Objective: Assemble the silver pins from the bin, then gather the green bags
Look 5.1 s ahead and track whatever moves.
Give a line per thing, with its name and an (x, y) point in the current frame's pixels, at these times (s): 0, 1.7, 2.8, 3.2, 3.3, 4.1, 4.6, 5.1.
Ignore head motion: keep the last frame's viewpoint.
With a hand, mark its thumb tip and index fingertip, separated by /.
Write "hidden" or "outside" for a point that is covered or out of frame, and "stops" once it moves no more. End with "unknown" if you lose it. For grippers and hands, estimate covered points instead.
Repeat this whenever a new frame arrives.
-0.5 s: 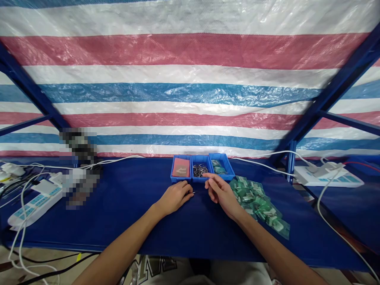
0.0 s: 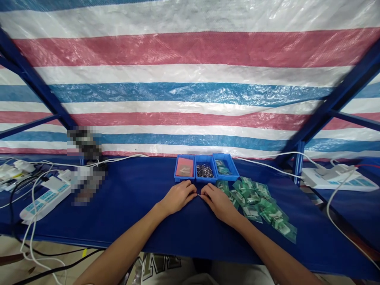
silver pin: (199, 195) (209, 178) stops
right hand: (203, 194)/(202, 199) (212, 182)/(209, 182) stops

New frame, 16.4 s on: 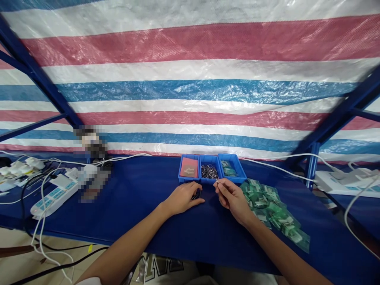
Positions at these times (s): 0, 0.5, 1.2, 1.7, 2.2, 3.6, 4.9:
silver pin: (217, 182) (214, 184) (214, 184) hidden hidden (205, 194) (204, 196)
right hand: (219, 182)/(215, 185) (216, 185)/(216, 187) (216, 184)/(214, 188) (219, 180)/(220, 191) (214, 185)/(213, 187) (211, 194)/(210, 197) (209, 194)/(208, 200)

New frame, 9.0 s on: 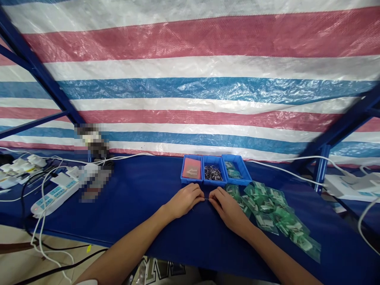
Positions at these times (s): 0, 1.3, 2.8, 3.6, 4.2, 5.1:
silver pin: (207, 199) (207, 199) hidden (219, 184) stops
right hand: (212, 198)/(210, 202) (213, 196)/(211, 202) (221, 187)/(221, 188) (218, 188)/(219, 190) (219, 187)/(216, 189) (221, 186)/(217, 187)

